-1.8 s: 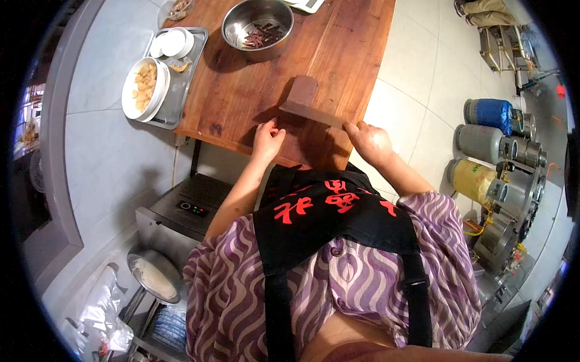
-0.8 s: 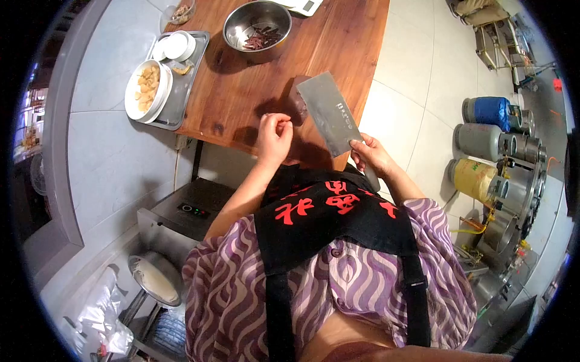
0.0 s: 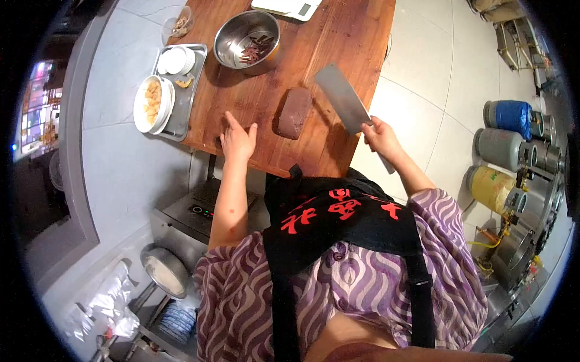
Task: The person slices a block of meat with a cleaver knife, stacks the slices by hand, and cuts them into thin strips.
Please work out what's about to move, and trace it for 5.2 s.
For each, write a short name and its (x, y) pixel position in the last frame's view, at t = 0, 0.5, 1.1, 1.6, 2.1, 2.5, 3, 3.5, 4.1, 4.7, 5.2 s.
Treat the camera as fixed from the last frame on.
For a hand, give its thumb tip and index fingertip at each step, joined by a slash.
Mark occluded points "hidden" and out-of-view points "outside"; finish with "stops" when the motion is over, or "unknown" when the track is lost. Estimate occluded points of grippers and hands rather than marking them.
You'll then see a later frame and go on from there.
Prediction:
steel cleaver: (346, 102) (349, 101) (334, 116) (361, 116) (334, 121) (336, 127) (336, 126) (328, 121) (333, 128) (325, 121) (328, 114)
reddish-brown block of meat: (295, 113) (320, 88) (338, 92) (355, 101) (350, 97) (346, 96) (337, 90) (332, 89) (336, 98) (313, 85) (302, 96)
left hand: (254, 124)/(231, 115) (311, 125)/(304, 95) (324, 133)/(321, 116) (315, 134)/(310, 110) (319, 135)/(321, 119) (320, 135)/(323, 119) (322, 134)/(324, 120) (322, 134)/(323, 121) (319, 133)/(321, 118) (319, 131)/(319, 118) (315, 131)/(315, 119)
right hand: (361, 125)/(361, 129) (369, 126)/(373, 126) (368, 147)/(364, 135) (381, 148)/(381, 142) (368, 154)/(364, 139) (369, 161)/(366, 144) (372, 159)/(370, 147) (363, 149)/(362, 143) (367, 160)/(366, 151) (358, 150)/(358, 144) (358, 143)/(358, 135)

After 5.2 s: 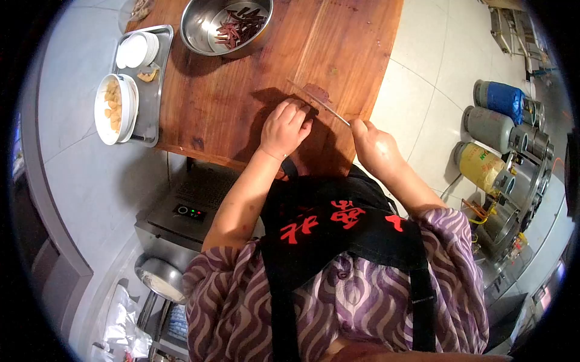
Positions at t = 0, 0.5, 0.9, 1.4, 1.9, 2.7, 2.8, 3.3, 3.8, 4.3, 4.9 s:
steel cleaver: (323, 105) (324, 115) (319, 101) (326, 118) (312, 103) (312, 109) (307, 105) (319, 118) (305, 106) (319, 120) (307, 102)
right hand: (357, 139)/(358, 130) (365, 150)/(361, 140) (351, 129)/(353, 123) (368, 156)/(364, 146) (345, 134)/(346, 127) (349, 143)/(346, 134) (341, 135)/(340, 128) (360, 153)/(357, 144) (339, 136)/(338, 126) (361, 156)/(357, 146) (338, 128)/(342, 122)

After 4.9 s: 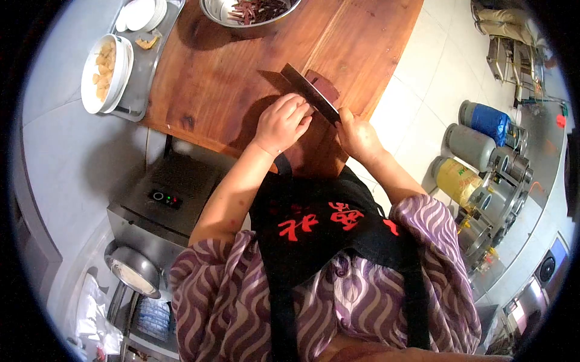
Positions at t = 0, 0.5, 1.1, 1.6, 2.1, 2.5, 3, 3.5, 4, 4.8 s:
steel cleaver: (313, 94) (325, 115) (315, 96) (322, 114) (318, 97) (322, 114) (314, 96) (319, 114) (312, 97) (303, 100)
left hand: (309, 116)/(305, 107) (304, 121)/(304, 109) (304, 119)/(300, 112) (304, 120)/(302, 109) (304, 120)/(301, 110) (302, 122)/(299, 112) (304, 121)/(301, 111) (302, 123)/(301, 111) (302, 124)/(299, 111) (302, 122)/(297, 115)
right hand: (340, 124)/(345, 119) (362, 156)/(361, 147) (345, 133)/(348, 127) (355, 153)/(355, 144) (348, 130)/(354, 127) (356, 153)/(356, 146) (339, 126)/(346, 122) (352, 152)/(352, 145) (339, 129)/(346, 124) (332, 129)/(336, 124)

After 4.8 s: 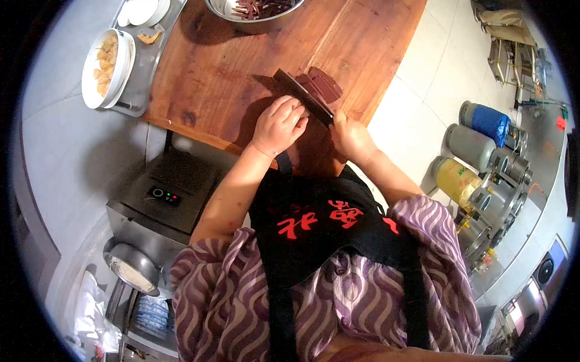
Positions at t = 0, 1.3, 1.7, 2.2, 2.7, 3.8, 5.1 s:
steel cleaver: (305, 97) (319, 113) (305, 104) (321, 112) (302, 102) (309, 99) (299, 107)
reddish-brown block of meat: (300, 108) (297, 110) (297, 111) (297, 111) (295, 111) (298, 112) (289, 114)
left hand: (305, 119)/(300, 112) (298, 125)/(295, 115) (301, 120)/(298, 111) (299, 126)/(296, 114) (298, 121)/(295, 113) (300, 122)/(299, 110) (293, 127)/(291, 116)
right hand: (334, 127)/(338, 122) (352, 151)/(353, 144) (336, 138)/(336, 131) (353, 150)/(355, 143) (334, 135)/(334, 128) (341, 131)/(341, 126) (331, 136)/(333, 130)

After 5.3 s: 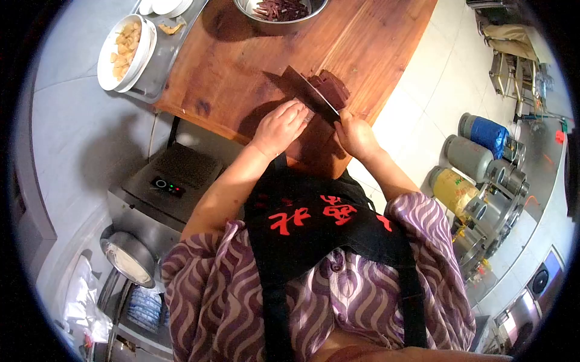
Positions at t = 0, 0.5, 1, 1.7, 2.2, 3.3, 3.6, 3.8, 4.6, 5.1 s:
steel cleaver: (313, 94) (325, 120) (313, 95) (306, 107) (318, 118) (321, 123) (299, 103) (306, 99) (304, 102) (317, 124)
reddish-brown block of meat: (304, 110) (301, 111) (302, 112) (297, 114) (297, 113) (297, 114) (294, 114) (296, 114) (298, 115) (293, 116)
left hand: (304, 123)/(305, 111) (301, 126)/(298, 120) (301, 125)/(303, 113) (300, 127)/(300, 114) (298, 130)/(294, 122) (296, 132)/(294, 123) (296, 130)/(298, 115) (297, 131)/(298, 116) (297, 131)/(298, 116) (294, 132)/(291, 125)
right hand: (339, 124)/(344, 121) (354, 149)/(359, 146) (339, 125)/(343, 123) (336, 136)/(338, 130) (347, 144)/(352, 142) (350, 148)/(354, 147) (329, 129)/(332, 123) (336, 131)/(340, 126) (332, 133)/(336, 126) (349, 150)/(351, 147)

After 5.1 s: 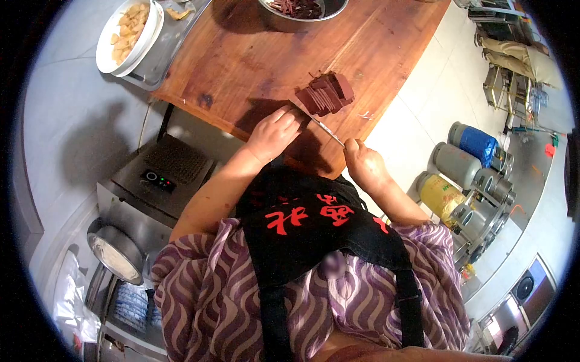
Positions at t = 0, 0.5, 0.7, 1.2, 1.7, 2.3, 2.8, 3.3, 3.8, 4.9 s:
steel cleaver: (320, 125) (308, 105) (318, 121) (298, 107) (319, 127) (307, 107) (309, 122) (304, 107) (302, 117) (297, 115)
reddish-brown block of meat: (296, 116) (296, 115) (296, 116) (293, 118) (294, 118) (296, 118) (270, 99) (240, 78) (205, 56) (237, 69)
left hand: (297, 132)/(294, 124) (296, 133)/(298, 119) (296, 134)/(295, 126) (296, 131)/(299, 119) (294, 132)/(295, 126) (295, 133)/(298, 121) (293, 135)/(291, 132) (303, 134)/(295, 112) (233, 69)/(217, 47) (277, 108)/(272, 81)
right hand: (349, 153)/(352, 150) (332, 134)/(338, 131) (344, 147)/(351, 147) (331, 135)/(332, 128) (351, 156)/(352, 149) (335, 137)/(338, 130) (339, 149)/(342, 143) (326, 133)/(332, 127) (328, 150)/(329, 130) (308, 153)/(309, 142)

